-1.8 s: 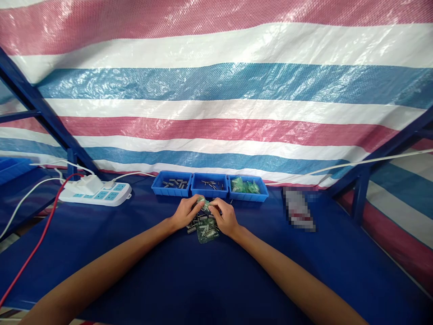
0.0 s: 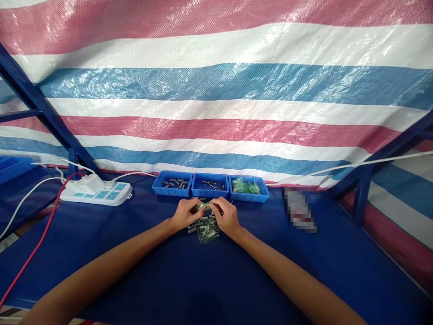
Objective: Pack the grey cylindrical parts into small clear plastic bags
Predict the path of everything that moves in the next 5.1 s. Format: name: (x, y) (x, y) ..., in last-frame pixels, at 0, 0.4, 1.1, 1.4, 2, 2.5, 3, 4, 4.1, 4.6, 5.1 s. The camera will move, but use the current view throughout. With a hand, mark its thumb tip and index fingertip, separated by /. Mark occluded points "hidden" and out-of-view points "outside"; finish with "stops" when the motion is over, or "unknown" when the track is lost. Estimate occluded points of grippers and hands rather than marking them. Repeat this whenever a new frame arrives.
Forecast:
left hand: (205, 207)/(201, 210) (203, 208)/(199, 212) (204, 207)/(201, 210) (203, 205)/(202, 206) (201, 203)/(200, 204) (201, 203)/(197, 208) (205, 206)/(202, 208) (205, 208)/(208, 203) (205, 207)/(207, 201) (202, 202)/(199, 207) (203, 203)/(205, 203)
right hand: (213, 205)/(209, 205) (210, 207)/(207, 206) (212, 205)/(212, 209) (212, 206)/(209, 205) (210, 209)/(206, 198) (210, 210)/(206, 199) (212, 205)/(212, 209) (214, 203)/(214, 207) (215, 202)/(214, 206) (209, 206)/(214, 214) (212, 205)/(213, 210)

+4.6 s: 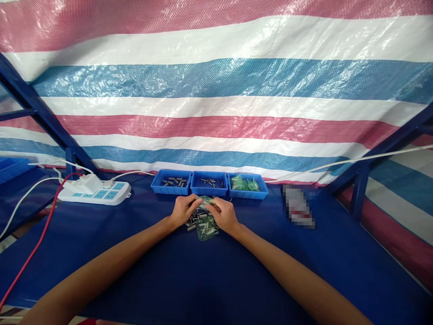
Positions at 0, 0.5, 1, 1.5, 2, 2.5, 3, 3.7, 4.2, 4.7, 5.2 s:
small clear greenish plastic bag: (206, 202) (206, 199) (205, 203) (208, 200) (207, 197) (208, 198) (206, 200) (208, 199) (206, 200) (244, 174) (239, 182)
left hand: (201, 200)/(198, 205) (202, 201)/(203, 200) (200, 205)/(203, 205) (203, 206)/(204, 207) (205, 204)/(206, 200) (204, 203)/(205, 200) stops
right hand: (207, 204)/(213, 212) (211, 202)/(211, 208) (208, 206)/(212, 214) (212, 202)/(210, 208) (213, 201)/(210, 205) (212, 202)/(210, 202) (208, 204)/(209, 207) (211, 202)/(208, 201) (210, 202)/(207, 204) (246, 173)/(245, 175) (249, 182)/(249, 185)

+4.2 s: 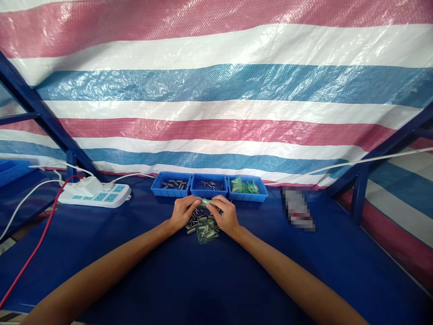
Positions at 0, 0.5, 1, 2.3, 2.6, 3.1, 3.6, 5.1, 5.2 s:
small clear greenish plastic bag: (206, 202) (243, 177) (239, 185) hidden hidden hidden hidden hidden hidden
thin metal rod: hidden hidden hidden hidden hidden (235, 251) hidden (207, 204) (207, 204)
right hand: (209, 205)/(207, 206) (246, 176)/(245, 177) (249, 184)/(249, 187) (219, 205)/(217, 205) (214, 202)/(211, 202) (231, 230)/(233, 228) (233, 232)/(233, 235) (211, 203)/(210, 209) (211, 203)/(211, 211)

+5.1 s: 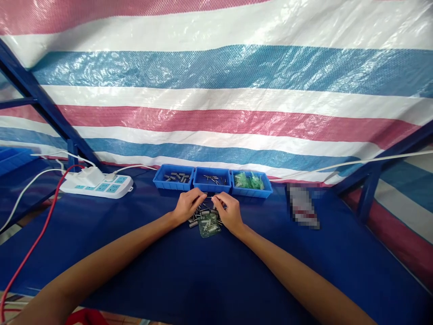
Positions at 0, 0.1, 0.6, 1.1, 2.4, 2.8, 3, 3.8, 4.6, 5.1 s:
left hand: (205, 196)/(204, 199) (206, 197)/(205, 199) (207, 198)/(207, 195) (207, 199)/(205, 195) (204, 198)/(210, 191) (202, 194)/(207, 193) (200, 193)/(203, 196) stops
right hand: (214, 197)/(213, 204) (215, 197)/(214, 205) (213, 202)/(216, 213) (211, 205)/(216, 215) (215, 202)/(218, 213) (213, 204)/(216, 214) (214, 203)/(217, 214) (209, 208)/(212, 217) (211, 207)/(214, 217) (211, 207)/(217, 217)

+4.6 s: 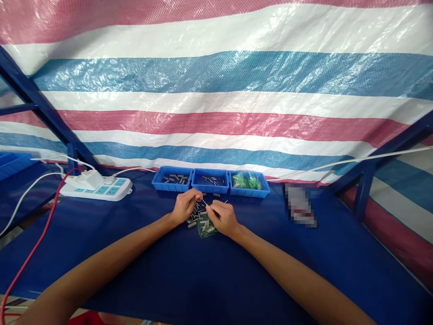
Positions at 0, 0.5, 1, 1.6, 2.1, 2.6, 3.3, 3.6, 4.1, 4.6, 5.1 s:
left hand: (199, 195)/(202, 200) (199, 196)/(201, 200) (196, 197)/(201, 201) (199, 197)/(202, 199) (202, 198)/(202, 199) (203, 199)/(205, 196) (196, 197)/(200, 197) (196, 197)/(199, 198) (196, 197)/(200, 190) (200, 199)/(200, 194) (205, 203)/(206, 198)
right hand: (209, 208)/(213, 217) (209, 208)/(215, 218) (210, 207)/(213, 217) (209, 207)/(211, 217) (210, 203)/(206, 203) (210, 202)/(205, 200) (211, 202)/(206, 200) (211, 202)/(206, 201) (211, 203)/(205, 202) (209, 204)/(204, 198) (211, 203)/(208, 206)

